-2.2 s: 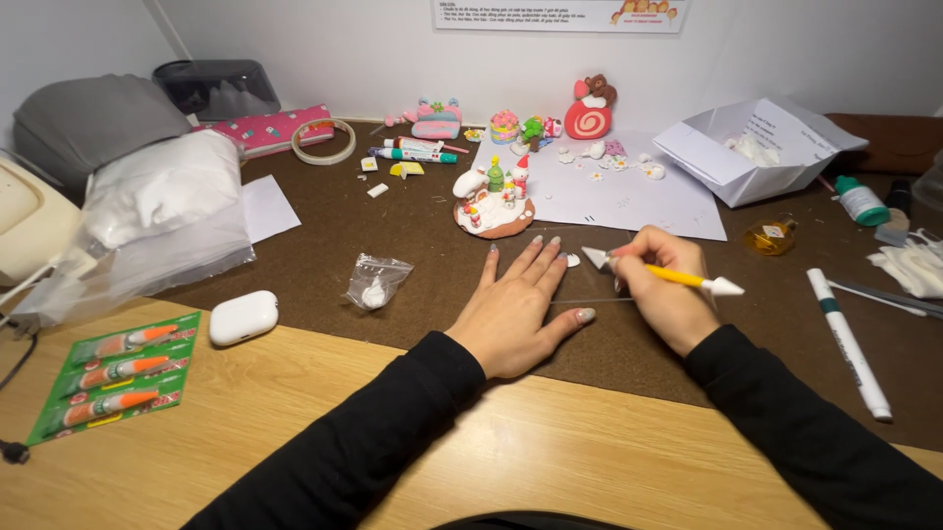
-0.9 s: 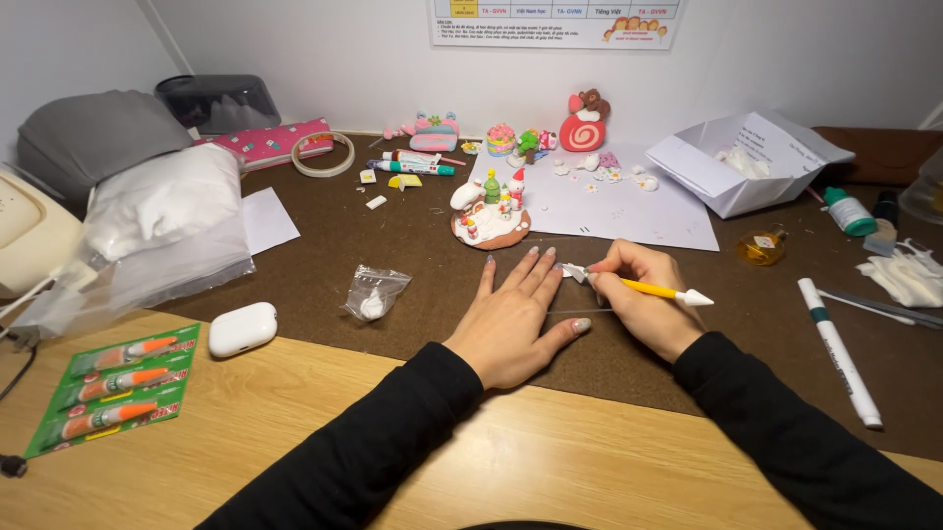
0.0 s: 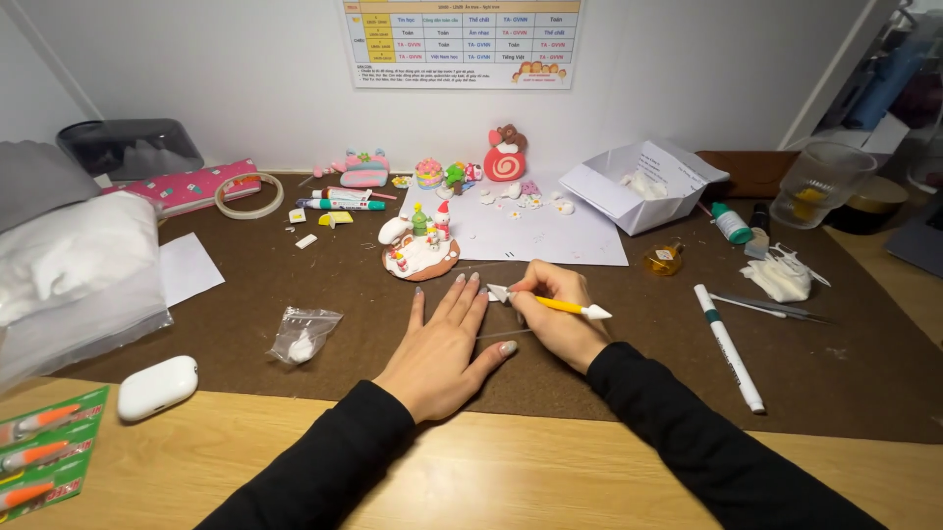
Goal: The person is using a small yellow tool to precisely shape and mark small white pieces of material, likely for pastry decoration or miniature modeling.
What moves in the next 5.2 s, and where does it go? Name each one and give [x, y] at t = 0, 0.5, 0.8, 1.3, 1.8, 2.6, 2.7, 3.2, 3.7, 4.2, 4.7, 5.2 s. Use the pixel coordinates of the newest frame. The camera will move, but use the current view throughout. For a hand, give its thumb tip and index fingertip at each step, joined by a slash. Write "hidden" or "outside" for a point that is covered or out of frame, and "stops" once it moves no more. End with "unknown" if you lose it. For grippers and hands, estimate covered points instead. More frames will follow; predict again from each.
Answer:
yellow sculpting tool with white tips: [550, 303] [544, 307] [546, 310] [562, 295] [559, 301] [553, 305] [550, 305] [558, 301] [562, 293] [561, 293] [562, 291] [566, 286]
right hand: [520, 294]/[516, 298] [515, 299]/[517, 309] [516, 301]/[514, 308] [522, 288]/[518, 291] [521, 294]/[514, 295] [520, 295]/[514, 305] [517, 296]/[513, 304] [522, 291]/[515, 294] [522, 286]/[513, 281] [519, 282]/[513, 283] [520, 276]/[513, 283] [526, 266]/[517, 279]

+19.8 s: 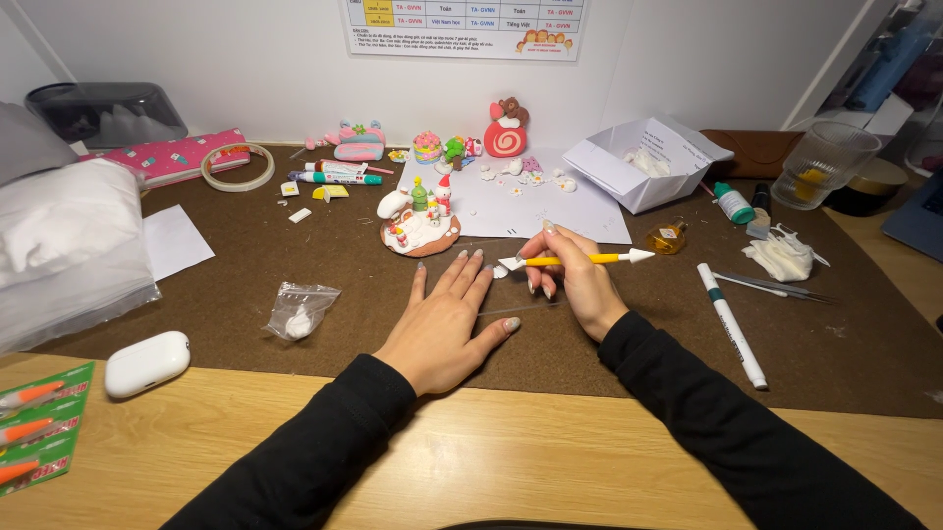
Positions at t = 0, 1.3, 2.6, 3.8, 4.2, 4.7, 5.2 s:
yellow sculpting tool with white tips: [576, 259] [573, 264] [557, 284] [570, 277] [559, 284] [552, 282] [562, 281]
right hand: [546, 227]/[521, 253] [526, 256]/[521, 252] [525, 275]/[518, 276] stops

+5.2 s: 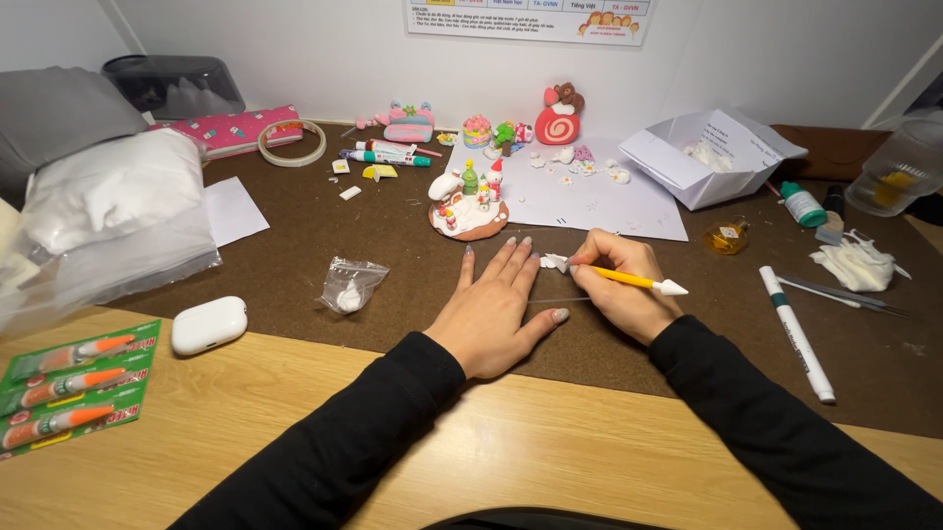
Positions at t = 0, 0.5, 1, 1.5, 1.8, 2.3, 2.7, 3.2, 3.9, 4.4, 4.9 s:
right hand: [580, 268]/[575, 268] [579, 268]/[575, 270] [580, 269]/[576, 274] [569, 268]/[566, 268] [568, 270]/[565, 274] [572, 266]/[566, 267] [569, 271]/[564, 272] [568, 267]/[563, 266] [570, 268]/[566, 269] [571, 268]/[566, 267] [584, 250]/[580, 249]

